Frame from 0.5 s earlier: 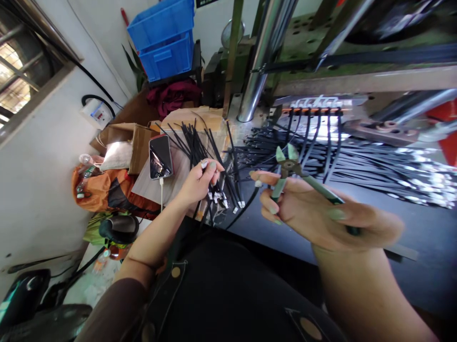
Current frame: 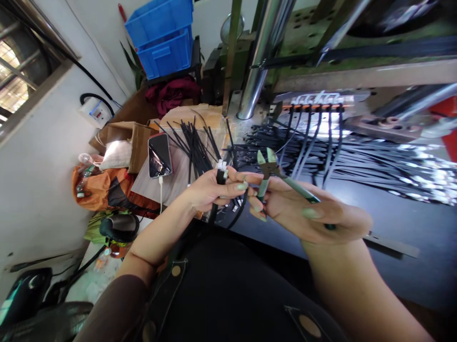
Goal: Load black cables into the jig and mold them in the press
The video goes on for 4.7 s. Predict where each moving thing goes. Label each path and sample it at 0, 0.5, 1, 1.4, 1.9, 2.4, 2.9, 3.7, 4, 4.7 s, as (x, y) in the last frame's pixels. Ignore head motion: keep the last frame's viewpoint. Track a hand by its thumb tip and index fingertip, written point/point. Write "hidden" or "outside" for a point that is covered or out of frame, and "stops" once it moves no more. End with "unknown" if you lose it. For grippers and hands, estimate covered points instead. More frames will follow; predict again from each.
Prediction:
green-handled cutting pliers: (272, 175) (242, 195) (237, 200) (236, 202) (237, 203) (236, 204) (246, 195) (247, 182) (258, 178) (262, 176)
bunch of black cables with white connectors: (221, 178) (202, 183) (202, 188) (204, 191) (203, 197) (202, 192) (207, 182) (217, 191) (211, 186) (213, 187)
left hand: (252, 188)/(241, 184) (223, 179)/(223, 177) (218, 187)/(220, 187) (218, 188)/(220, 189) (217, 191)/(219, 193) (217, 190)/(216, 193) (220, 173)/(218, 171) (238, 187)/(246, 196) (228, 172)/(230, 180) (245, 188)/(237, 193)
right hand: (309, 208)/(260, 185) (245, 214)/(240, 181) (238, 217)/(234, 182) (236, 217)/(237, 181) (237, 215)/(232, 183) (241, 215)/(231, 191) (247, 226)/(229, 195) (258, 205)/(237, 190) (287, 203)/(265, 183) (290, 203)/(257, 183)

